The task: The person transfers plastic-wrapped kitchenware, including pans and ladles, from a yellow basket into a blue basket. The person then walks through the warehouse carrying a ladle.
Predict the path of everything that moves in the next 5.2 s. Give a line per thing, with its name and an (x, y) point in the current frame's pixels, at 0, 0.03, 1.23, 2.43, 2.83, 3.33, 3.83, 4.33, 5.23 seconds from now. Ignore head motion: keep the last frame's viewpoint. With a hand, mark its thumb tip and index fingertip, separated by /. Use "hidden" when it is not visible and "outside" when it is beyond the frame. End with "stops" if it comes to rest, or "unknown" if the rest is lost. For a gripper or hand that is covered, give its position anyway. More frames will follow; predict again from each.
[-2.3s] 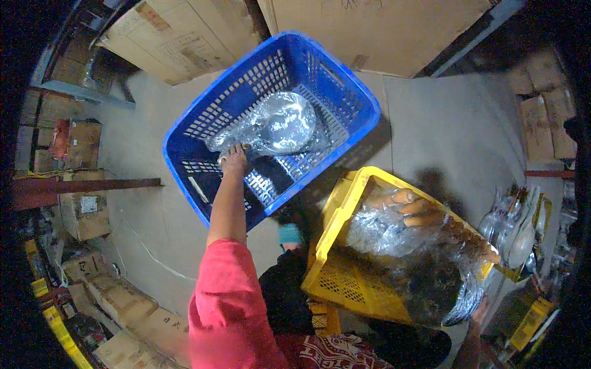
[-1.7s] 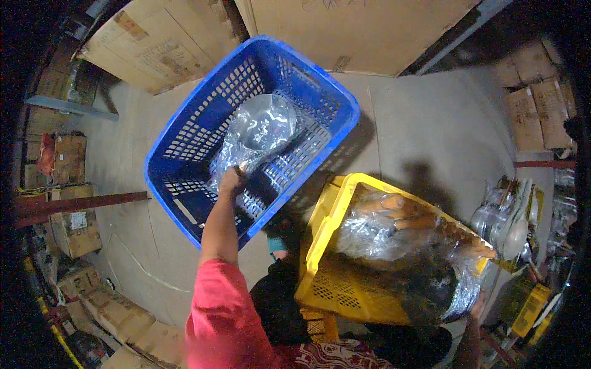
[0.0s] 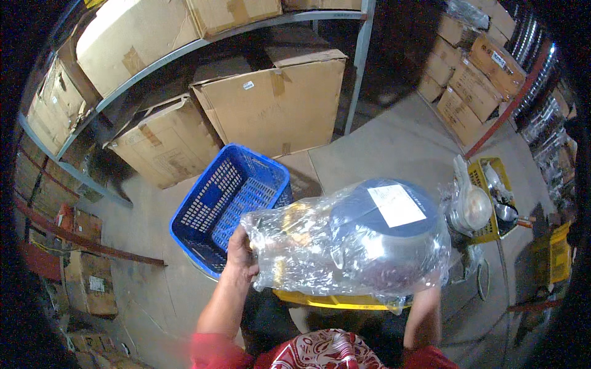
plastic-wrapped pan with wooden handle: (369, 238) (369, 238) (345, 243) (368, 264) (363, 261) hidden hidden hidden hidden
yellow basket of wrapped pans: (337, 297) (337, 297) (337, 297) (337, 297) (337, 297) (337, 297) (358, 262) (362, 261) (369, 256)
left hand: (245, 214)/(263, 213) (245, 212)/(263, 211) (366, 225)/(352, 213) (369, 265)/(380, 273) (364, 273)/(373, 277) (367, 281)/(364, 282) (281, 255)/(272, 254) (280, 256)/(275, 256) (279, 246)/(277, 237)
right hand: (439, 228)/(422, 219) (438, 226)/(422, 218) (331, 241)/(334, 220) (373, 261)/(374, 245) (373, 258)/(376, 254) (380, 252)/(386, 242) (448, 290)/(444, 292) (439, 286)/(431, 289) (421, 290)/(415, 285)

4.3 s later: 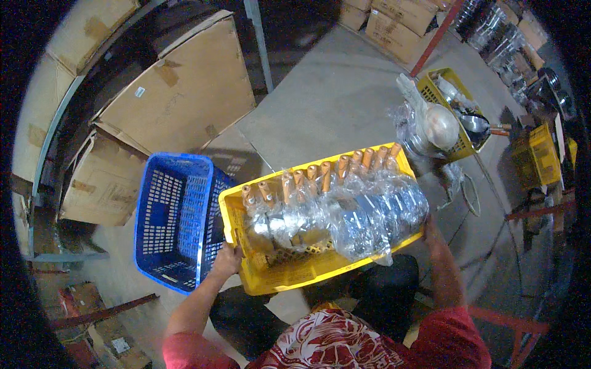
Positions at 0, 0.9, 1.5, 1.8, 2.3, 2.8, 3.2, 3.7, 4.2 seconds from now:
yellow basket of wrapped pans: (321, 220) (329, 211) (334, 208) (333, 201) (333, 195) (342, 175) stops
left hand: (239, 248)/(236, 250) (238, 238)/(232, 230) (236, 234)/(232, 235) (235, 228)/(232, 233) (227, 210)/(228, 219) (212, 288)/(183, 273) (218, 321)/(192, 312) outside (371, 355)/(354, 351)
right hand: (426, 215)/(419, 221) (406, 226)/(398, 223) (414, 211)/(399, 209) (417, 187)/(404, 189) (407, 162)/(395, 170) (412, 328)/(415, 329) outside (475, 367)/outside (537, 292)/(531, 297)

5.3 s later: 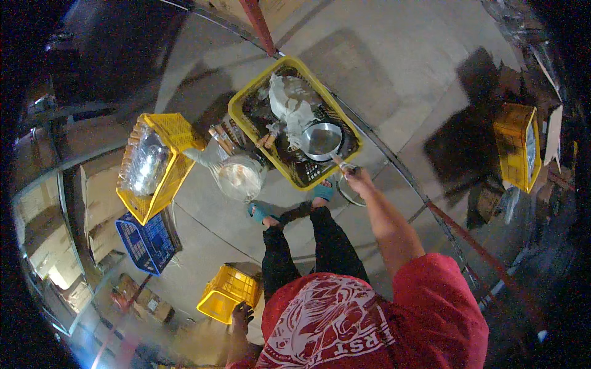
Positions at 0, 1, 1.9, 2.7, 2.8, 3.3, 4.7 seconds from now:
steel ladle pan with wooden handle: (321, 140) (319, 115) (139, 255) hidden (87, 335) (219, 344) (353, 356)
left hand: (245, 305)/(245, 302) (251, 268)/(247, 261) (235, 262)/(234, 256) (239, 275)/(235, 271) (270, 285)/(266, 281) (373, 282)/(375, 276) (383, 313)/(386, 307)
right hand: (343, 168)/(347, 174) (388, 212)/(374, 210) (369, 280)/(352, 255) (261, 364)/(258, 359) (245, 364)/(248, 362) (288, 363)/(281, 360) (354, 357)/(353, 354)

